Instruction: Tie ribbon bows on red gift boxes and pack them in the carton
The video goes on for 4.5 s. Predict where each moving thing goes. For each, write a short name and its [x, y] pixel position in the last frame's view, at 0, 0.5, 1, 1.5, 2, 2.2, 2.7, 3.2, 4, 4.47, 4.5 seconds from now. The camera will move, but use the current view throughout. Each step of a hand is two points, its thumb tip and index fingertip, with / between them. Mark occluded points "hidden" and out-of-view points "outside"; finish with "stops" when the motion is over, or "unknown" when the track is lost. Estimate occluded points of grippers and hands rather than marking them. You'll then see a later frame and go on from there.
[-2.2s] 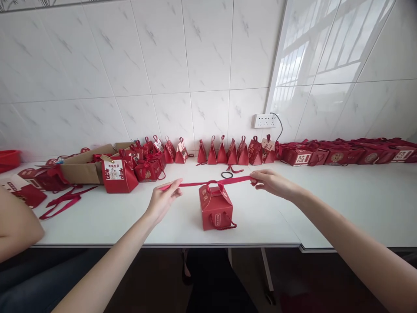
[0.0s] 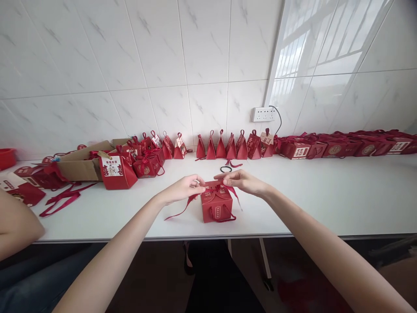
left hand: [208, 188]/[205, 188] [206, 189]/[203, 196] [207, 177]/[208, 185] [206, 185]/[208, 186] [216, 182]/[211, 194] [216, 183]/[214, 192] [212, 183]/[211, 193] [206, 193]/[204, 198] [199, 195]/[195, 201] [221, 208]/[206, 183] [220, 208]/[205, 182]
right hand: [222, 182]/[226, 189] [214, 184]/[212, 191] [213, 187]/[209, 190] [213, 186]/[212, 189] [216, 185]/[216, 188] [217, 183]/[217, 187] [217, 188]/[217, 190] [231, 188]/[226, 193] [239, 190]/[230, 194] [231, 184]/[221, 179] [230, 184]/[220, 180]

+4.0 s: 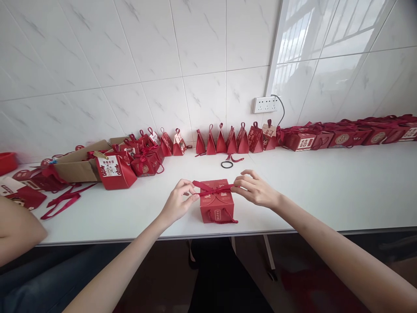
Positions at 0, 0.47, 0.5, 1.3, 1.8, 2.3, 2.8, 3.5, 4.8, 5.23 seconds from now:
red gift box with cord handles: [216, 203] [218, 203] [217, 202] [219, 199] [216, 200] [216, 206] [209, 213] stops
red satin ribbon: [214, 190] [217, 188] [215, 190] [218, 186] [215, 196] [215, 202] [205, 200] [198, 199] [208, 197] [208, 197]
left hand: [199, 193]/[194, 200] [222, 206]/[205, 180] [221, 206]/[204, 179] [204, 185]/[197, 196] [214, 221]/[204, 235] [202, 206]/[203, 202] [206, 192]/[199, 203] [203, 186]/[197, 196] [202, 192]/[201, 196] [203, 194]/[200, 197]
right hand: [239, 187]/[231, 191] [231, 181]/[221, 175] [230, 181]/[220, 176] [224, 206]/[223, 180] [226, 218]/[220, 181] [225, 223]/[220, 186] [200, 236]/[204, 206] [203, 201]/[200, 205] [222, 193]/[223, 195] [216, 188]/[224, 196]

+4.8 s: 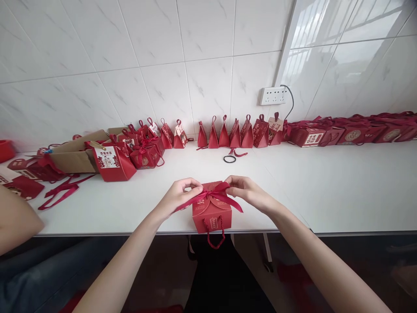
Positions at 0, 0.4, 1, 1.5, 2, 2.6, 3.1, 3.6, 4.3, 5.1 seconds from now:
red satin ribbon: [210, 193] [210, 193] [211, 193] [211, 195] [214, 195] [208, 196] [210, 196] [209, 198] [210, 195] [216, 204]
left hand: [204, 187]/[202, 192] [205, 190]/[201, 193] [209, 197]/[205, 194] [210, 192]/[199, 195] [211, 193]/[201, 196] [205, 194]/[196, 196] [191, 187]/[188, 189] [194, 192]/[187, 211] [204, 192]/[195, 201] [213, 204]/[196, 186]
right hand: [225, 190]/[226, 192] [219, 185]/[227, 193] [217, 210]/[234, 227] [213, 224]/[216, 251] [215, 180]/[233, 191] [220, 186]/[229, 200] [221, 185]/[231, 197] [222, 185]/[228, 199] [239, 180]/[235, 198] [226, 228]/[229, 259]

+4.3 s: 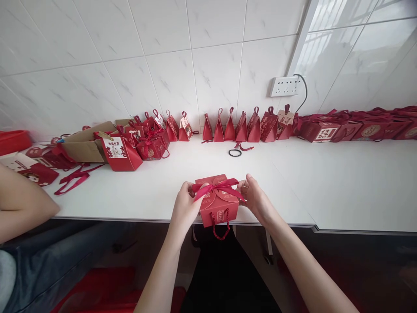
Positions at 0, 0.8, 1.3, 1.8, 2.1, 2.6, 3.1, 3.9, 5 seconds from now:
red satin ribbon: [214, 187] [221, 196] [222, 195] [221, 199] [222, 201] [221, 205] [221, 198] [218, 197] [211, 186]
left hand: [209, 183]/[199, 193] [217, 195]/[201, 177] [227, 193]/[199, 173] [228, 203]/[199, 179] [229, 204]/[200, 179] [230, 206]/[195, 179] [225, 203]/[204, 182] [212, 201]/[210, 222] [203, 186]/[199, 198]
right hand: [245, 173]/[240, 191] [230, 219]/[233, 248] [242, 203]/[241, 231] [236, 186]/[241, 195] [237, 183]/[243, 195] [206, 196]/[212, 202] [241, 181]/[254, 199] [232, 183]/[239, 198] [217, 188]/[220, 187]

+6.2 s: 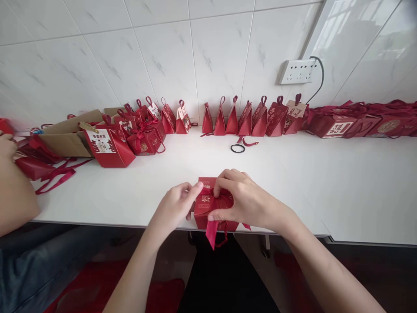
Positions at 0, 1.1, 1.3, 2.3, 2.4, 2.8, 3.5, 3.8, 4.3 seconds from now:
red gift box with cord handles: [215, 204] [220, 201] [220, 202] [230, 186] [232, 185] [238, 184] [231, 200] [227, 202] [226, 205]
red satin ribbon: [212, 202] [218, 189] [219, 190] [228, 186] [230, 185] [237, 184] [230, 198] [226, 199] [223, 202]
left hand: [200, 183]/[192, 201] [202, 183]/[190, 202] [203, 184]/[191, 203] [202, 198]/[201, 203] [197, 199]/[201, 207] [206, 195]/[200, 199] [230, 234]/[233, 261] [233, 240]/[235, 272] [195, 234]/[197, 211]
right hand: [208, 217]/[216, 200] [240, 184]/[247, 200] [240, 187]/[245, 201] [240, 199]/[259, 163] [241, 197]/[266, 161] [242, 201]/[278, 160] [238, 223]/[252, 176] [234, 227]/[245, 177] [234, 230]/[246, 178]

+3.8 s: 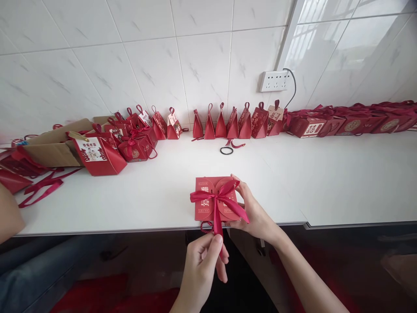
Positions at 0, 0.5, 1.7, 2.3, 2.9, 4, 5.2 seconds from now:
red gift box with cord handles: [216, 199] [215, 202] [216, 205] [215, 204] [216, 204] [222, 210] [225, 205]
red satin ribbon: [215, 197] [213, 200] [215, 204] [214, 203] [216, 203] [217, 202] [228, 209]
left hand: [221, 232]/[225, 262] [187, 230]/[189, 211] [221, 201]/[200, 185] [202, 197]/[193, 198] [197, 198]/[199, 205] [195, 194]/[200, 201] [234, 232]/[246, 227]
right hand: [224, 222]/[231, 175] [224, 224]/[231, 176] [241, 231]/[257, 246] [227, 184]/[239, 201] [238, 189]/[239, 200] [228, 233]/[232, 180] [231, 220]/[254, 186]

